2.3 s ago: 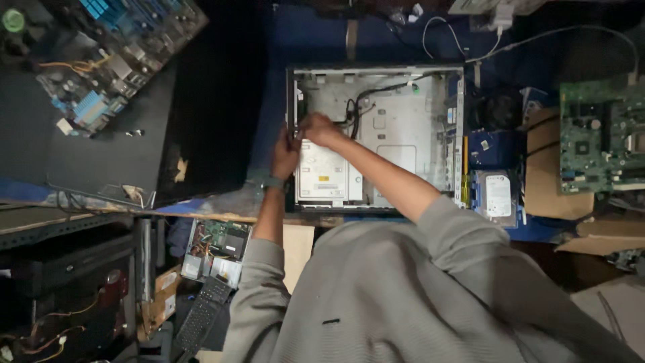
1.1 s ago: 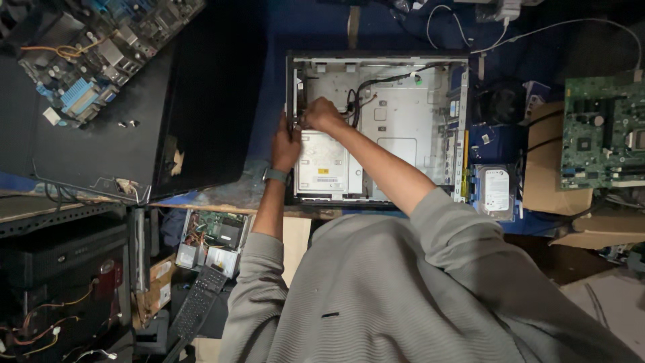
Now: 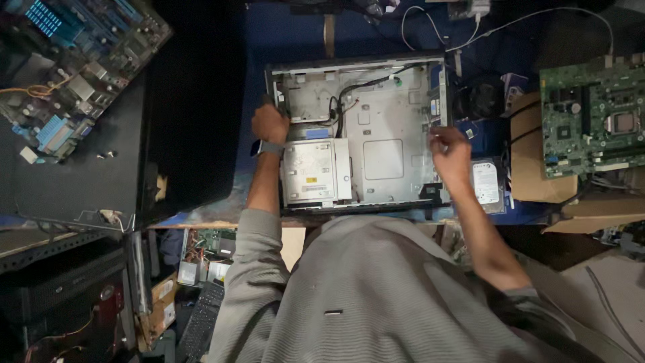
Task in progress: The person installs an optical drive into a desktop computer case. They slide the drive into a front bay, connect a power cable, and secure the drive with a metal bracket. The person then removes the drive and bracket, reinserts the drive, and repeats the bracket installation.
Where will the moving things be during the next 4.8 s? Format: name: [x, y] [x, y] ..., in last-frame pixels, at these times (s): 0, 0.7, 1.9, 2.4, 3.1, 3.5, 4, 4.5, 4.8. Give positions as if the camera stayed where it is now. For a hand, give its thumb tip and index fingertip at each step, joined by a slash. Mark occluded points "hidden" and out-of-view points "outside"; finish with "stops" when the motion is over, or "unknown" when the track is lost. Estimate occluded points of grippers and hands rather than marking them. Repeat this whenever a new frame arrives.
left hand: [285, 113]/[270, 104] [281, 88]/[270, 84] [287, 175]/[268, 160] [292, 213]/[273, 200] [292, 191]/[268, 173] [290, 142]/[269, 113] [288, 132]/[262, 100] [295, 94]/[270, 58] [297, 77]/[274, 56]
right hand: [434, 140]/[432, 131] [443, 146]/[442, 138] [408, 163]/[407, 154] [361, 215]/[358, 198] [361, 215]/[368, 205] stops

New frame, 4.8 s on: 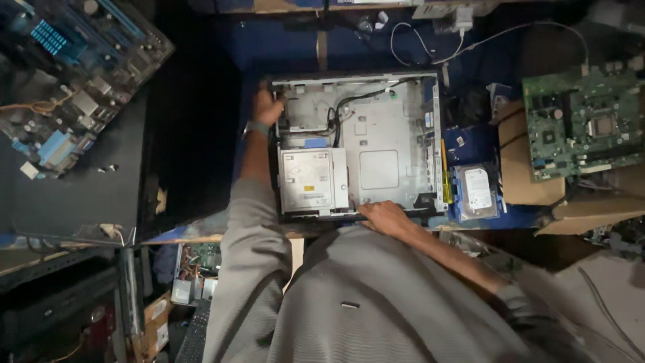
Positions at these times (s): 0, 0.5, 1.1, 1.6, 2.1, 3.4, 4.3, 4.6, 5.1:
left hand: [293, 91]/[269, 71] [289, 99]/[264, 76] [291, 147]/[272, 130] [264, 123]/[264, 111] [271, 112]/[268, 97] [242, 134]/[236, 114] [297, 190]/[278, 170] stops
right hand: [362, 225]/[365, 213] [363, 225]/[364, 212] [363, 226]/[366, 215] [364, 222]/[367, 212] [364, 223]/[367, 212] [371, 222]/[372, 211] [342, 180]/[350, 164] [342, 175]/[341, 171] [343, 176]/[341, 169]

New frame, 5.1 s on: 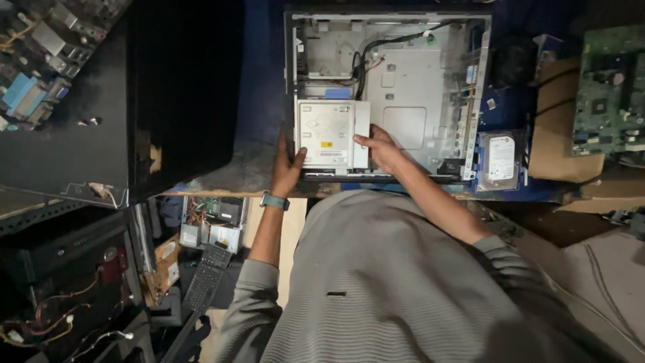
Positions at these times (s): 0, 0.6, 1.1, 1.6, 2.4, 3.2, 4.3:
open desktop computer case: [385, 96] [389, 97] [387, 94] [382, 97] [379, 98] [381, 101] [362, 116]
left hand: [305, 150]/[283, 127] [302, 143]/[284, 125] [261, 143]/[265, 130] [277, 140]/[282, 129] [275, 124]/[277, 103] [310, 137]/[296, 120] [293, 142]/[277, 128]
right hand: [356, 137]/[354, 127] [350, 143]/[360, 122] [363, 137]/[379, 120] [355, 152]/[373, 141] [351, 150]/[376, 139] [350, 157]/[374, 139] [574, 142]/[580, 138]

